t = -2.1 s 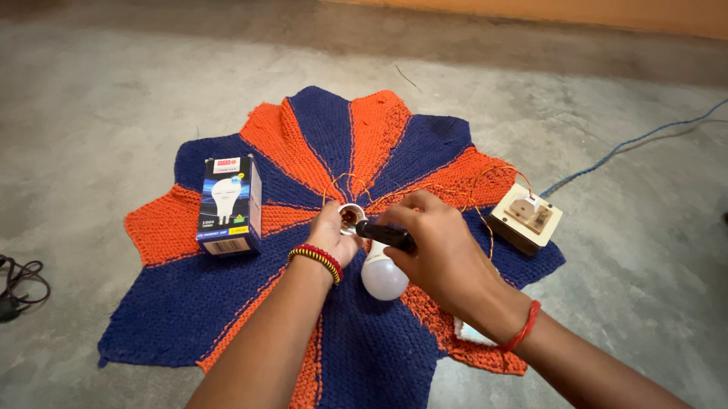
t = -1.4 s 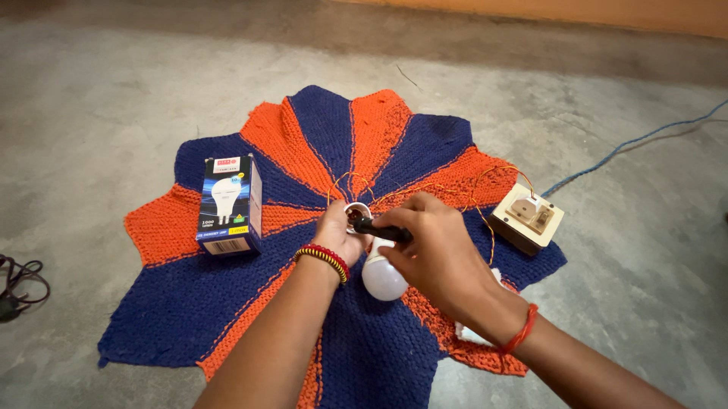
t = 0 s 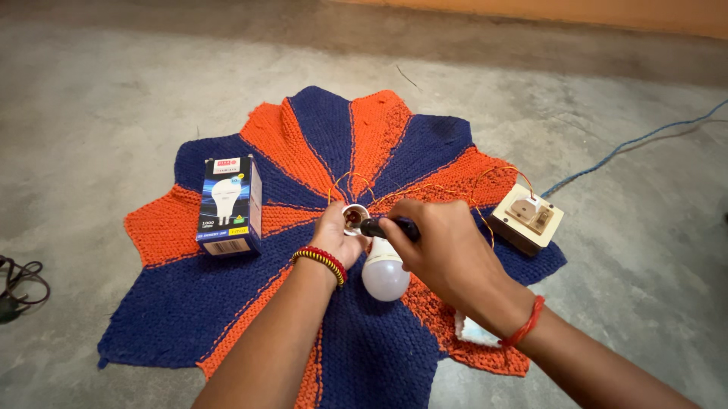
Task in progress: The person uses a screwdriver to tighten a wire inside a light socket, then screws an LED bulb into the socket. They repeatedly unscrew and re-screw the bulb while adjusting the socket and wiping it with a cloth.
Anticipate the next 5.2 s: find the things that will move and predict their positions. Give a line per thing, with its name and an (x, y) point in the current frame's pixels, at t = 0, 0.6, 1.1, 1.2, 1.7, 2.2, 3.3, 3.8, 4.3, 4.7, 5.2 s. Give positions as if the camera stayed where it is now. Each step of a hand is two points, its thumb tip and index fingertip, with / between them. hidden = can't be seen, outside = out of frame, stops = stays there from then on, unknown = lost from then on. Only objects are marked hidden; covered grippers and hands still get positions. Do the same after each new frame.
black-handled screwdriver: (381, 228) (381, 226) (380, 227) (381, 228) (384, 228) (382, 227) (378, 224) (378, 229) (406, 189) (422, 245) (425, 244)
white LED bulb: (384, 273) (384, 273) (384, 273) (384, 273) (384, 273) (384, 273) (384, 273) (384, 273) (384, 273) (384, 273) (381, 245)
left hand: (345, 201)/(350, 204) (343, 203)/(348, 206) (342, 201)/(347, 204) (341, 200)/(347, 204) (345, 201)/(352, 204) (343, 203)/(350, 205) (341, 200)/(345, 202) (343, 199)/(348, 201) (330, 200)/(340, 203) (335, 206)/(344, 207) (338, 204)/(345, 208)
right hand: (388, 232)/(393, 221) (388, 232)/(387, 211) (392, 232)/(392, 223) (388, 238)/(386, 219) (384, 244)/(382, 215) (387, 237)/(389, 214) (390, 240)/(389, 223) (385, 237)/(387, 225) (424, 187)/(430, 189) (424, 254)/(437, 248) (364, 277)/(385, 231)

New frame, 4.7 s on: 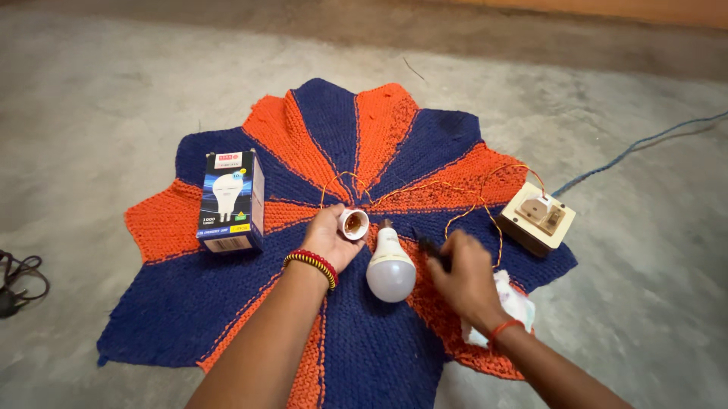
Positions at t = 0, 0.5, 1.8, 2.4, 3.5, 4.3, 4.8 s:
black-handled screwdriver: (430, 248) (438, 263) stops
white LED bulb: (390, 268) (390, 252) (393, 258) (402, 258) (394, 252) stops
right hand: (432, 257)/(446, 251) (371, 280)/(392, 233) (382, 290)/(395, 233) (388, 262)/(399, 242) (388, 243)/(408, 249) (383, 259)/(416, 226) (401, 225)/(397, 236)

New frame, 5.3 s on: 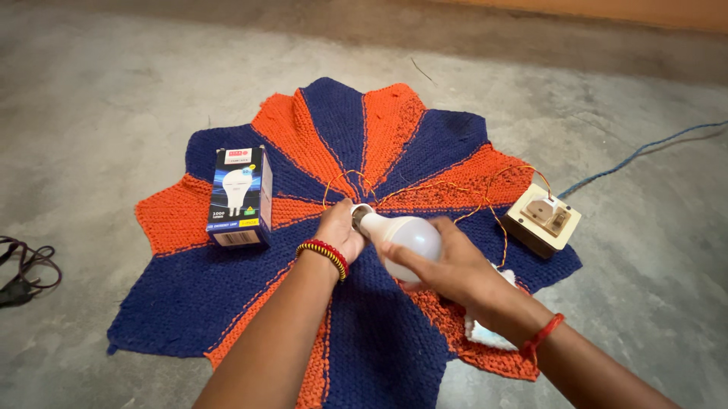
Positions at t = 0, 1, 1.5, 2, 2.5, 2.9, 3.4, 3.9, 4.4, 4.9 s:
white LED bulb: (400, 242) (394, 253) (384, 275) (385, 279) (386, 278) (391, 283) stops
left hand: (350, 202)/(358, 202) (348, 199)/(354, 203) (354, 210)/(356, 218) (364, 220)/(355, 228) (362, 213)/(332, 214) (375, 223)/(346, 209) (408, 211)/(373, 185) (418, 200)/(387, 190) (365, 178)/(341, 181) (353, 191)/(330, 191)
right hand: (385, 252)/(415, 235) (382, 261)/(406, 247) (377, 289)/(397, 267) (370, 294)/(402, 266) (377, 288)/(413, 258) (453, 233)/(478, 214) (518, 243)/(554, 212) (548, 242)/(586, 221) (542, 243)/(580, 210) (531, 240)/(564, 207)

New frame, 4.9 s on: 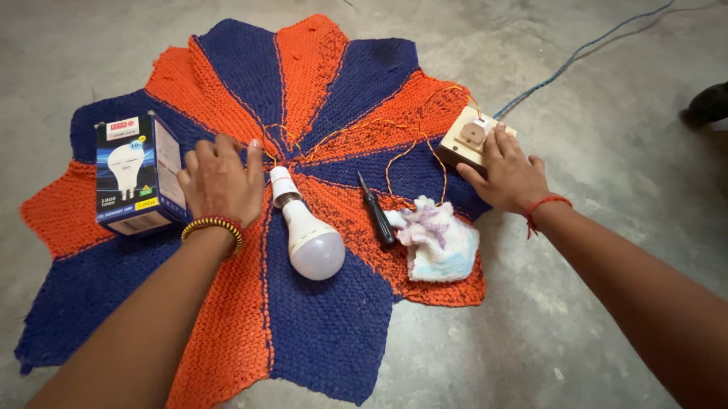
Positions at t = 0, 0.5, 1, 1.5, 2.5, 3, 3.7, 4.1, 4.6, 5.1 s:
left hand: (256, 146)/(234, 150) (278, 147)/(252, 140) (297, 153)/(271, 144) (307, 151)/(282, 144) (304, 154)/(279, 149) (300, 154)/(274, 150) (299, 153)/(274, 147) (297, 153)/(271, 149) (295, 158)/(270, 155) (293, 158)/(269, 151)
right hand: (461, 171)/(492, 131) (464, 173)/(496, 133) (466, 161)/(489, 134) (471, 153)/(485, 136) (460, 168)/(491, 131) (468, 157)/(492, 135) (466, 173)/(495, 137) (467, 158)/(490, 138) (474, 151)/(491, 133) (466, 167)/(495, 137)

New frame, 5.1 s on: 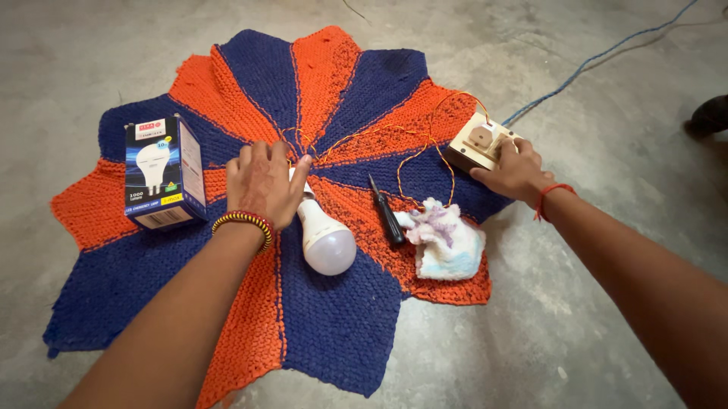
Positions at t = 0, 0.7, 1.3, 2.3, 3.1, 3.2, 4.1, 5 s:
white light socket with wire: (303, 185) (303, 185) (303, 185) (300, 185) (310, 187) (315, 189) (301, 205) (300, 196)
white LED bulb: (325, 239) (325, 239) (325, 239) (325, 239) (337, 227) (336, 231) (341, 225) (340, 222)
left hand: (308, 161)/(284, 154) (303, 160)/(278, 156) (303, 167)/(277, 163) (291, 168)/(286, 190) (304, 179)/(306, 184) (304, 171)/(309, 188) (303, 188)/(309, 200) (293, 175)/(305, 182)
right hand: (473, 174)/(502, 146) (479, 180)/(502, 148) (485, 146)/(496, 147) (369, 193)/(386, 188) (327, 257)/(339, 204) (327, 261)/(336, 205) (334, 254)/(343, 203) (321, 236)/(349, 212)

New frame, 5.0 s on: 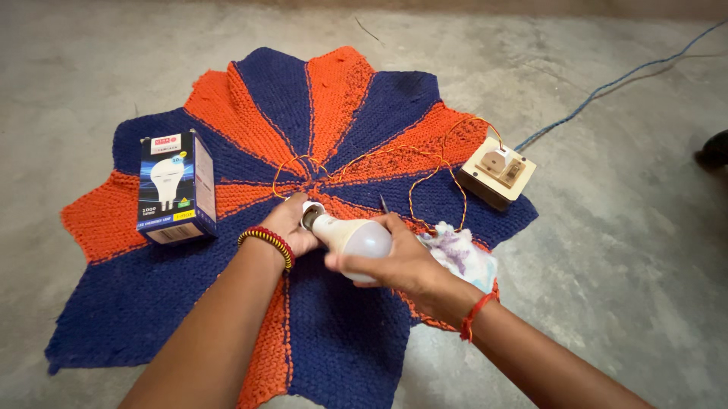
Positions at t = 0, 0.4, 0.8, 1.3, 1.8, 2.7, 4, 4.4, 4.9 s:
left hand: (305, 192)/(317, 200) (306, 189)/(316, 197) (306, 188)/(321, 196) (313, 190)/(325, 197) (306, 177)/(320, 190) (310, 186)/(315, 193) stops
right hand: (338, 258)/(364, 233) (342, 241)/(358, 235) (345, 280)/(368, 216) (342, 280)/(369, 217) (343, 239)/(360, 229) (336, 255)/(372, 230) (341, 240)/(372, 218) (342, 254)/(371, 233) (341, 245)/(369, 230)

